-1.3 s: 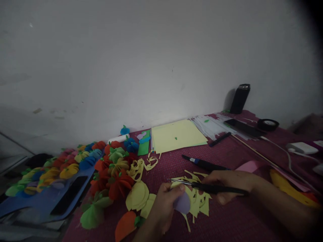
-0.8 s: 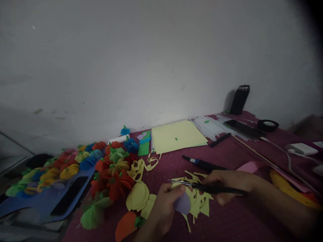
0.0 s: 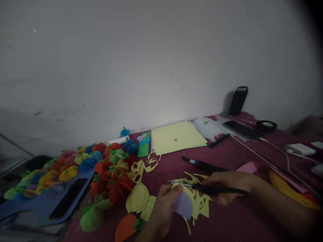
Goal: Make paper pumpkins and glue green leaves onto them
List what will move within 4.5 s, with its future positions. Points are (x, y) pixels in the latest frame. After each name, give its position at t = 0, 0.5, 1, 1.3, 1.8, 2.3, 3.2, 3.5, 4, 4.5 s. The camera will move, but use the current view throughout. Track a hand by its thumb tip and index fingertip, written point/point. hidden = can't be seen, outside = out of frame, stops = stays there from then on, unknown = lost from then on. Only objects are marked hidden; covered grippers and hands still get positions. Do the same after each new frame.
black-handled scissors: (205, 188) (205, 188) (201, 170) (198, 161) (196, 170) (195, 168) (193, 169) (193, 177) (194, 170) (190, 177)
lilac paper template: (184, 205) (184, 205) (185, 198) (177, 188) (188, 189) (189, 183) (190, 189) (188, 194) (191, 195) (198, 212)
round yellow paper cutout: (187, 192) (188, 193) (187, 186) (175, 177) (183, 175) (168, 184) (142, 199) (136, 201) stops
left hand: (181, 185)/(179, 191) (181, 185)/(179, 191) (181, 181)/(182, 190) (175, 177)/(175, 180) (185, 178)/(184, 178) unknown
right hand: (224, 206)/(203, 198) (220, 206)/(204, 198) (206, 183)/(199, 182) (198, 176)/(192, 169) (196, 188)/(194, 177) (196, 181)/(190, 170) (194, 183)/(189, 172) (194, 190)/(187, 174) (193, 181)/(189, 166) (193, 185)/(186, 171)

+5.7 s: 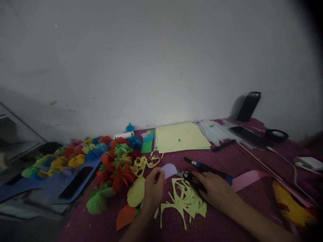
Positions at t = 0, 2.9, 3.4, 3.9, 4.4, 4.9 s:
lilac paper template: (169, 170) (149, 148) stops
right hand: (203, 189)/(193, 174) (150, 139)/(150, 137) (151, 134)/(152, 131) (148, 138)/(147, 135) (173, 183)/(169, 183) (170, 212)/(166, 214)

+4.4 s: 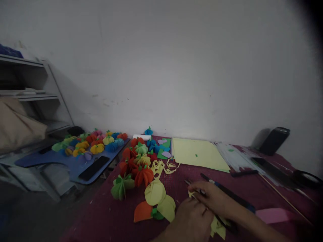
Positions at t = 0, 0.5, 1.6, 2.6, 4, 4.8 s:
orange and yellow folded papers with green leaves: (144, 212) (144, 212) (146, 212) (141, 214) (182, 201) (184, 212)
left hand: (210, 224)/(211, 216) (141, 216)/(145, 205) (147, 220)/(148, 202) (150, 214)/(148, 210) (197, 197)/(194, 199) (196, 204)/(194, 204)
right hand: (195, 192)/(189, 191) (188, 219)/(184, 220) (196, 200)/(193, 202) (193, 200)/(188, 196) (198, 203)/(202, 211) (203, 186)/(197, 197)

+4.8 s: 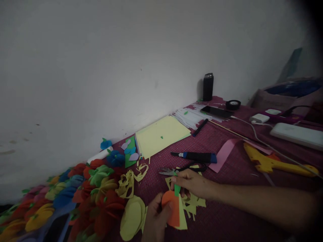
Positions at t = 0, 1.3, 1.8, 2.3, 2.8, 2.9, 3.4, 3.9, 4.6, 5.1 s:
orange and yellow folded papers with green leaves: (172, 207) (165, 197) (167, 195) (168, 191) (168, 192) (166, 192) (164, 190) (160, 192) (168, 192) (161, 196)
right hand: (170, 178)/(171, 191) (172, 197)/(174, 197) (174, 197)/(173, 198) (176, 191)/(174, 194) (173, 190)/(172, 191) (172, 191)/(170, 186) (176, 193)/(172, 187) (174, 195)/(170, 188) (175, 193)/(173, 195) (176, 214)/(168, 201)

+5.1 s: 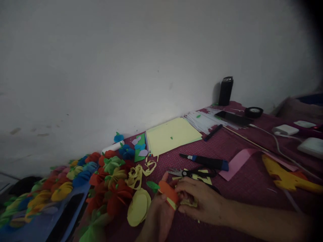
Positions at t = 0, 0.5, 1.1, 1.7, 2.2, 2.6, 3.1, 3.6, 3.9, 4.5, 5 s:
left hand: (167, 193)/(166, 172) (168, 196)/(167, 174) (174, 205)/(171, 175) (175, 203)/(170, 175) (173, 197)/(168, 175) (172, 194)/(168, 175) (172, 194)/(167, 175) (172, 194)/(168, 175) (172, 196)/(168, 175) stops
right hand: (182, 211)/(175, 197) (180, 215)/(172, 197) (182, 213)/(172, 195) (183, 201)/(174, 196) (184, 197)/(175, 200) (181, 212)/(174, 198) (181, 206)/(175, 199) (182, 209)/(175, 199) (181, 207)/(175, 199) (181, 202)/(175, 197) (180, 210)/(175, 200)

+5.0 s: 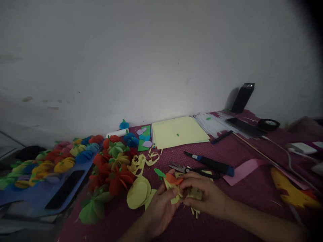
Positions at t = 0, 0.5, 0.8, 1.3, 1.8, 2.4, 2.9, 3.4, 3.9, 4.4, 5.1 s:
left hand: (178, 189)/(173, 168) (178, 190)/(173, 168) (180, 189)/(175, 169) (179, 193)/(177, 172) (177, 186)/(177, 173) (177, 187)/(179, 177) (177, 187)/(181, 180) (178, 186)/(181, 180) (176, 185)/(178, 178) stops
right hand: (184, 203)/(180, 192) (186, 192)/(180, 190) (186, 194)/(180, 192) (187, 186)/(184, 186) (186, 186)/(182, 186) (187, 184)/(183, 184) (187, 182)/(184, 182) (190, 183)/(186, 187) (191, 186)/(185, 191) (191, 187)/(185, 191) (189, 186)/(181, 183)

